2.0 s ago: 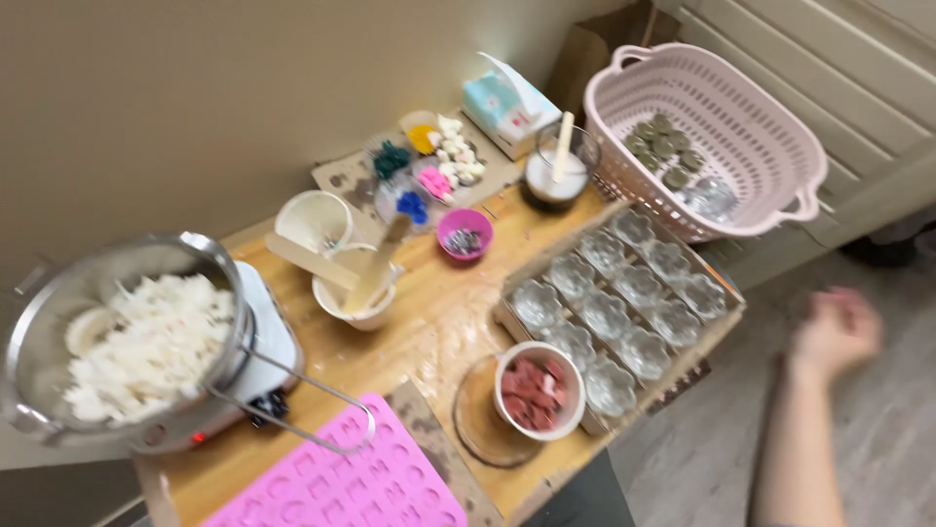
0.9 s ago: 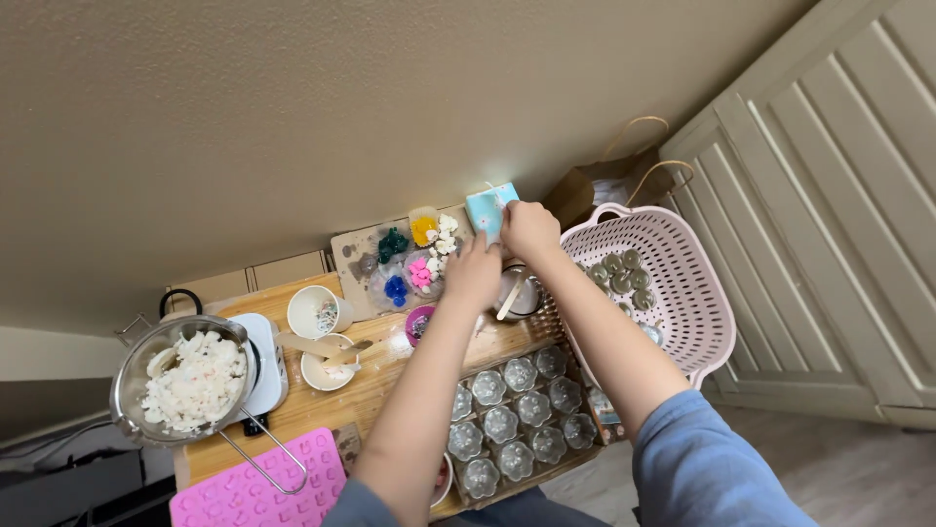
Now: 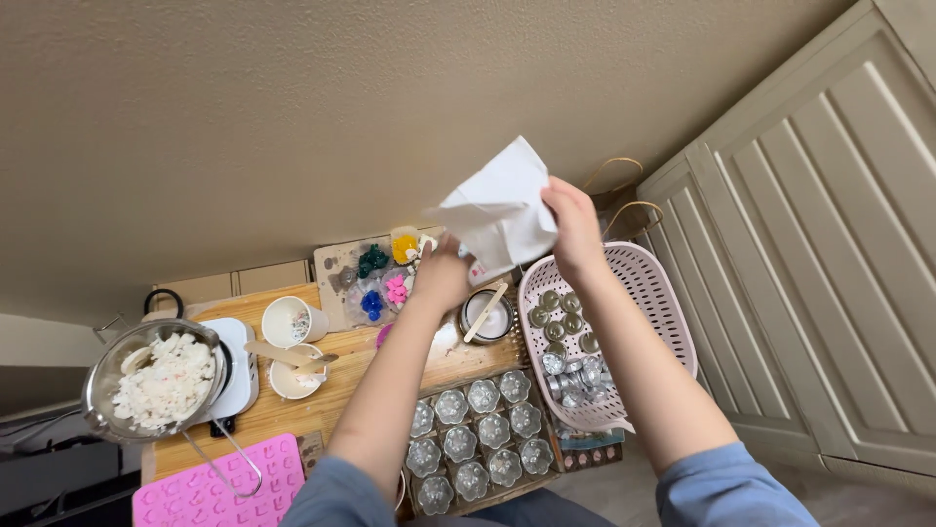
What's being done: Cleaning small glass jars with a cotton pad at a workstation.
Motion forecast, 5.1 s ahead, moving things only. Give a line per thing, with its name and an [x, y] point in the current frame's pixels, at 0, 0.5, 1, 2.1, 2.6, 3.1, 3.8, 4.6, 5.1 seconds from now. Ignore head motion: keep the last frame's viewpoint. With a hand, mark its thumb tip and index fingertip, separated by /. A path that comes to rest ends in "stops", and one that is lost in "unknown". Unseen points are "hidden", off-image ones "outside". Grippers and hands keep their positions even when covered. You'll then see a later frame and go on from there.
white paper tissue: [500, 209] [541, 327] [513, 344] [504, 381] [516, 398] [519, 404] [566, 341] [536, 322] [517, 345]
small flower-shaped glass jar: [420, 417] [420, 417] [420, 417] [420, 417] [420, 417] [420, 417] [459, 336] [489, 337] [493, 364]
left hand: [468, 280]/[479, 257] [477, 337]/[485, 316] [485, 358]/[464, 326] [476, 365]/[475, 355] [481, 374]/[478, 355] [499, 391]/[501, 373] [441, 330]/[441, 327] [474, 325]/[463, 326] [496, 341]/[483, 345]
right hand: [546, 192]/[524, 187] [596, 297]/[546, 286] [545, 330]/[528, 322] [512, 360]/[501, 348] [532, 360]/[523, 356] [548, 360]/[521, 347] [575, 340]/[566, 340] [545, 327]/[544, 320] [521, 341]/[521, 317]

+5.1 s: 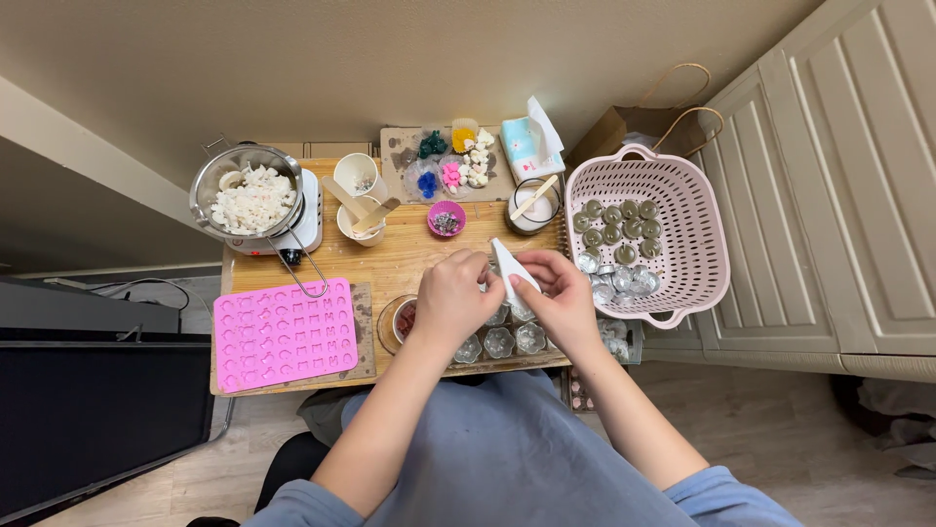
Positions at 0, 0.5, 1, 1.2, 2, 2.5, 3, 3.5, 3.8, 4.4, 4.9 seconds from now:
white paper tissue: [513, 272] [514, 277] [512, 287] [514, 289] [505, 286] [501, 286] [497, 282] [495, 285] [490, 280] [480, 288] [476, 291]
small flower-shaped glass jar: [490, 285] [505, 285] [500, 290] [501, 294] [496, 288] [492, 287] [490, 283] [487, 286] [482, 283] [471, 292] [470, 295]
left hand: [495, 275]/[482, 278] [527, 308]/[501, 258] [491, 276]/[489, 278] [485, 273]/[485, 279] [481, 261]/[486, 272] [475, 265]/[480, 277] [482, 263]/[481, 268] [477, 264]/[480, 278] [468, 261]/[471, 272] [457, 267]/[461, 270] [461, 260]/[475, 277]
right hand: [518, 280]/[520, 259] [522, 281]/[515, 271] [510, 292]/[511, 281] [510, 284]/[515, 278] [505, 281]/[507, 281] [497, 287]/[506, 278] [496, 285]/[498, 291] [495, 281]/[504, 293] [487, 281]/[495, 277] [480, 279]/[483, 272] [482, 279]/[487, 269]

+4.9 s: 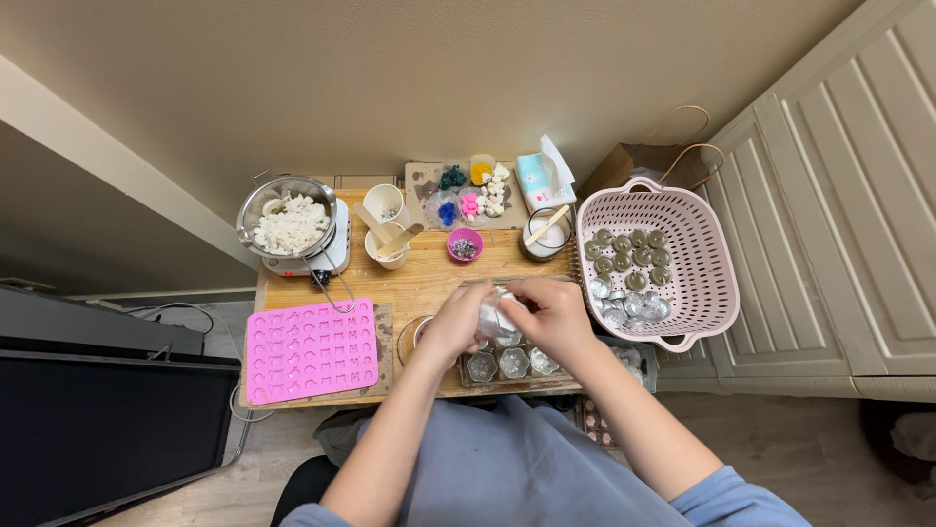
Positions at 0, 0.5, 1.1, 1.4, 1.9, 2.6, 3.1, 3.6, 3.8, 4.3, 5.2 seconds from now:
white paper tissue: [499, 310] [508, 299] [508, 303] [502, 306] [505, 307] [567, 289] [520, 304] [521, 308] [529, 307] [515, 311] [509, 317]
small flower-shaped glass jar: [491, 315] [501, 306] [502, 311] [498, 321] [496, 322] [489, 308] [512, 309] [507, 315] [500, 315] [498, 317] [492, 316]
left hand: [483, 282]/[496, 298] [482, 285]/[487, 295] [486, 284]/[494, 295] [485, 289]/[498, 309] [487, 295]/[500, 318] [468, 271]/[507, 293] [488, 277]/[511, 297] [487, 287]/[506, 298] [475, 286]/[501, 298] [475, 292]/[500, 300] [466, 296]/[497, 297]
right hand: [504, 299]/[509, 289] [506, 297]/[519, 284] [508, 300]/[518, 289] [504, 311]/[509, 298] [514, 314]/[511, 301] [581, 277]/[567, 264] [528, 308]/[529, 291] [511, 303]/[528, 296] [520, 299]/[543, 294] [509, 312]/[524, 306] [500, 301]/[522, 305]

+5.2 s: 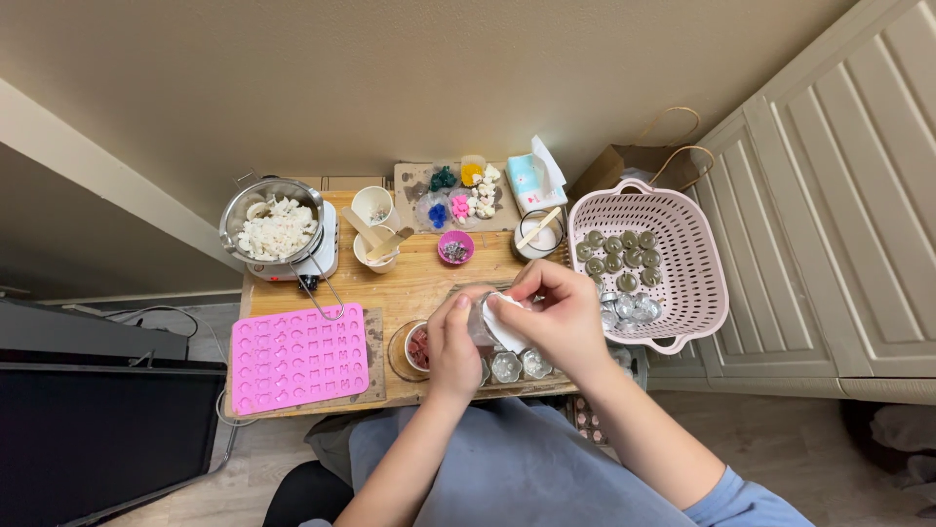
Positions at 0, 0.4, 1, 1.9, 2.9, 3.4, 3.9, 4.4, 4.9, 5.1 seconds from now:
white paper tissue: [505, 321] [499, 318] [507, 317] [550, 299] [562, 296] [564, 303] [566, 308] [565, 309] [560, 292] [564, 287]
small flower-shaped glass jar: [487, 319] [490, 319] [489, 318] [487, 324] [477, 309] [471, 310] [468, 309] [465, 308] stops
small flower-shaped glass jar: hidden hidden hidden hidden [498, 304] [498, 304] [496, 304] [498, 301] [522, 302] [533, 302]
left hand: [460, 299]/[492, 300] [467, 299]/[490, 294] [459, 297]/[491, 296] [461, 303]/[499, 276] [490, 297]/[487, 297] [461, 301]/[464, 299] [504, 323]/[482, 305] [509, 320]/[486, 303] [537, 319]/[517, 282] [542, 323]/[526, 278]
right hand: [495, 304]/[517, 308] [496, 306]/[517, 309] [495, 307]/[515, 309] [554, 282]/[551, 276] [576, 288]/[566, 280] [579, 295]/[570, 290] [578, 299]/[570, 294] [579, 301]/[570, 294] [575, 287]/[573, 280] [574, 284]/[576, 277]

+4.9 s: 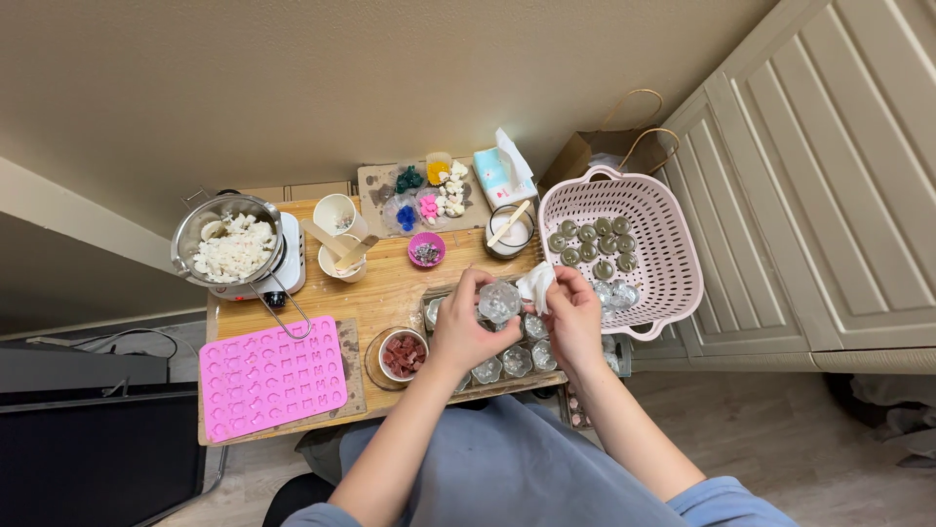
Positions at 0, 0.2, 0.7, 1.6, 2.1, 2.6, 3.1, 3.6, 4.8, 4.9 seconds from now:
white paper tissue: [537, 285] [540, 281] [511, 292] [499, 302] [491, 304] [502, 291] [506, 277] [495, 290] [497, 302] [505, 295]
small flower-shaped glass jar: [497, 302] [506, 302] [486, 303] [494, 314] [497, 325] [503, 315] [500, 290] [496, 315] [493, 324] [497, 310]
left hand: [514, 316]/[491, 281] [518, 322]/[498, 277] [513, 320]/[486, 275] [504, 321]/[488, 291] [494, 346]/[492, 313] [491, 322]/[489, 301] [504, 311]/[496, 284] [477, 322]/[481, 312] [484, 353]/[489, 331] [501, 338]/[499, 311]
right hand: [552, 280]/[549, 272] [550, 277]/[551, 270] [523, 303]/[526, 283] [503, 302]/[508, 295] [497, 303]/[495, 291] [509, 298]/[505, 279] [512, 281]/[508, 268] [506, 297]/[501, 280] [503, 305]/[498, 291] [510, 294]/[505, 282]

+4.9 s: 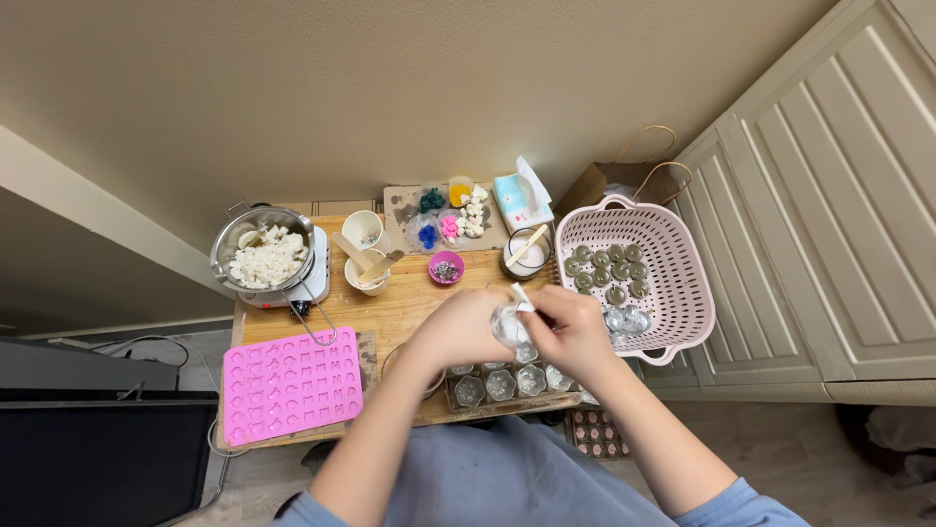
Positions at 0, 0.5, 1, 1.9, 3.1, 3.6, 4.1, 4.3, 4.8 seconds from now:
white paper tissue: [518, 312] [516, 316] [519, 303] [511, 304] [507, 321] [509, 310] [510, 328] [510, 333] [516, 326]
left hand: [512, 354]/[510, 328] [513, 343]/[509, 324] [528, 341]/[511, 310] [515, 336]/[506, 307] [488, 344]/[488, 333] [501, 318]/[498, 297] [486, 344]/[487, 331] [492, 361]/[493, 349] [503, 383]/[502, 360]
right hand: [522, 312]/[518, 300] [525, 316]/[523, 301] [520, 302]/[518, 294] [516, 303]/[515, 291] [512, 322]/[514, 304] [513, 306]/[511, 291] [513, 324]/[515, 302] [511, 328]/[517, 309] [522, 310]/[517, 304]

